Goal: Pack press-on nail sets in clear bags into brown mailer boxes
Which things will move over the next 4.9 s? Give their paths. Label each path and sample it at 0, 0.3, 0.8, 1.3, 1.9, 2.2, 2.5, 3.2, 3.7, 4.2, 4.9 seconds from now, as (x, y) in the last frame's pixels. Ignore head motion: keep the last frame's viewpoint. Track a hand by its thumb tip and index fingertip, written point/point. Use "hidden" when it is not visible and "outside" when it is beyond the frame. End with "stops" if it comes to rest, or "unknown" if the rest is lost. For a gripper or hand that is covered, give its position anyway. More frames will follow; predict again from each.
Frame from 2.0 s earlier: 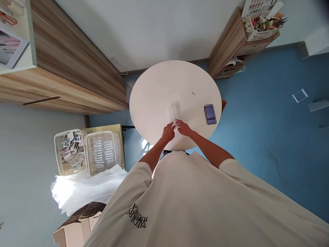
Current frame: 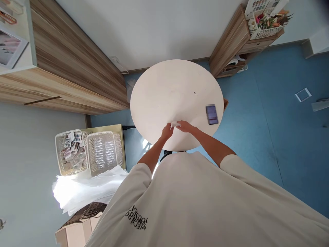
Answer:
white foam-wrapped nail case: (175, 124) (175, 123) (175, 121) (168, 120) (144, 113) stops
left hand: (172, 128)/(173, 126) (172, 129)/(171, 122) (174, 132)/(173, 123) (168, 133)/(167, 125) (144, 129)/(146, 118) (146, 128)/(146, 117) (144, 129)/(145, 119) (134, 144)/(132, 133) (109, 151)/(103, 141) (103, 150)/(100, 140) (103, 151)/(102, 141)
right hand: (177, 127)/(175, 126) (177, 124)/(178, 120) (177, 124)/(179, 124) (172, 124)/(173, 123) (148, 115)/(148, 115) (148, 115)/(149, 114) (152, 116)/(152, 117) (146, 129)/(145, 131) (116, 137)/(115, 138) (101, 140)/(101, 137) (97, 139)/(98, 138)

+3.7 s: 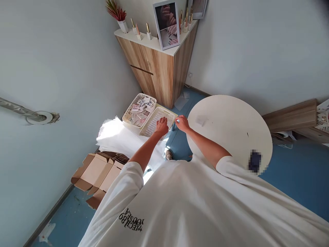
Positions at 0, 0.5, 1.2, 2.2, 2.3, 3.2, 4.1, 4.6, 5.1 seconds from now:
clear plastic hinged case: hidden hidden hidden (220, 135) (224, 139) (222, 147) (224, 145) stops
left hand: (167, 127)/(168, 118) (161, 123)/(163, 115) (160, 124)/(163, 118) (216, 136)/(218, 131) (219, 140)/(221, 136) (220, 149)/(221, 143) (221, 147)/(221, 141) (220, 150)/(219, 142) (219, 147)/(219, 143)
right hand: (177, 122)/(175, 121) (164, 116)/(164, 114) (164, 114)/(164, 114) (225, 139)/(223, 136) (227, 143)/(226, 140) (224, 151)/(222, 147) (230, 144)/(225, 147) (231, 145)/(230, 142) (232, 149)/(230, 145)

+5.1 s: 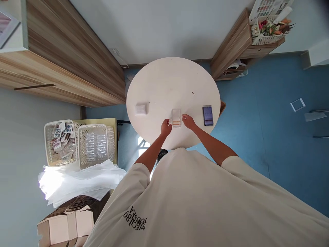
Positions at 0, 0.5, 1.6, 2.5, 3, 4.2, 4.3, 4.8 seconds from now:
red press-on nail set: hidden hidden hidden hidden hidden (145, 123) (154, 122) (177, 122)
left hand: (170, 126)/(170, 120) (155, 130)/(155, 125) (71, 153)/(71, 147) (69, 154)/(67, 146) (60, 155)/(63, 147) (142, 121)/(143, 121) (151, 120)/(151, 121) (173, 124)/(172, 124)
right hand: (183, 119)/(181, 116) (174, 120)/(172, 120) (97, 139)/(94, 140) (81, 143)/(79, 145) (81, 145)/(78, 147) (147, 120)/(145, 117) (157, 119)/(156, 116) (181, 122)/(181, 119)

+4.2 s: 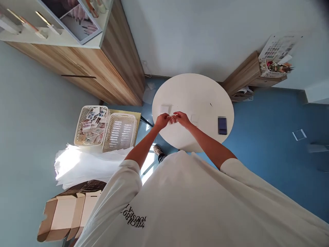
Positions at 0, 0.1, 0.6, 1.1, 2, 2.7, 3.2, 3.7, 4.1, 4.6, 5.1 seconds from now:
red press-on nail set: (173, 119) (181, 120) (197, 125) (195, 126) (194, 126) stops
left hand: (169, 117)/(170, 118) (177, 118)/(177, 119) (193, 127)/(192, 126) (192, 130)/(190, 126) (192, 121)/(190, 115) (189, 128)/(190, 123) (187, 135)/(191, 128) (185, 133)/(188, 126) (175, 136)/(175, 128) (150, 156)/(152, 146) (123, 179)/(129, 167)
right hand: (174, 117)/(173, 115) (183, 118)/(182, 115) (200, 126)/(199, 124) (198, 128)/(197, 126) (199, 121)/(199, 117) (197, 128)/(197, 123) (197, 135)/(194, 128) (197, 134)/(194, 128) (188, 134)/(183, 129) (159, 150)/(155, 146) (141, 167)/(139, 165)

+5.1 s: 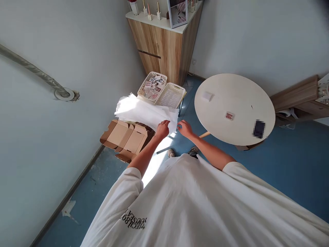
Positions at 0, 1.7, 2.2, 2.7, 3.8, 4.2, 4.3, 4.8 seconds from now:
clear plastic hinged case: (230, 116) (230, 116) (230, 116) (230, 116) (230, 116) (229, 116) (229, 116) (237, 119)
red press-on nail set: (230, 116) (230, 116) (230, 116) (230, 116) (230, 116) (229, 116) (229, 116) (237, 119)
white foam wrapping sheet: (159, 115) (159, 108) (179, 107) (207, 106) (213, 108) (209, 107) (209, 107) (211, 110)
left hand: (165, 127)/(171, 121) (165, 122)/(167, 116) (177, 118)/(180, 111) (205, 115)/(207, 109) (210, 120)/(213, 115) (205, 119)/(207, 113) (205, 119)/(207, 113) (207, 122)/(211, 117)
right hand: (178, 127)/(177, 125) (182, 100)/(180, 101) unknown

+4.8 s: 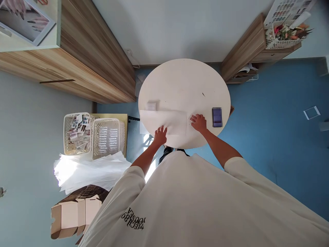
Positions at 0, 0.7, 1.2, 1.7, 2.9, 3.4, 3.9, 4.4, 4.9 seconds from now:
clear plastic hinged case: (193, 119) (190, 128) (190, 129) (186, 127) (185, 126) (185, 126) hidden hidden hidden
red press-on nail set: (193, 119) (190, 128) (190, 129) (186, 127) (185, 126) (185, 126) hidden hidden hidden
white foam wrapping sheet: (163, 123) (174, 116) (179, 116) (180, 115) (181, 114) (182, 114) (182, 111) stops
left hand: (164, 138)/(167, 128) (172, 135)/(178, 126) (177, 132)/(179, 124) (175, 128)/(178, 120) (179, 134)/(182, 126) (184, 136)/(182, 129) (179, 126)/(179, 126) (180, 127)/(183, 123) (182, 130)/(185, 124)
right hand: (193, 123)/(195, 116) (192, 133)/(189, 125) (191, 134)/(190, 126) (189, 132)/(186, 124) (194, 138)/(191, 136) (191, 130)/(190, 131) (194, 129)/(191, 125) (190, 132)/(186, 127) (190, 130)/(185, 126)

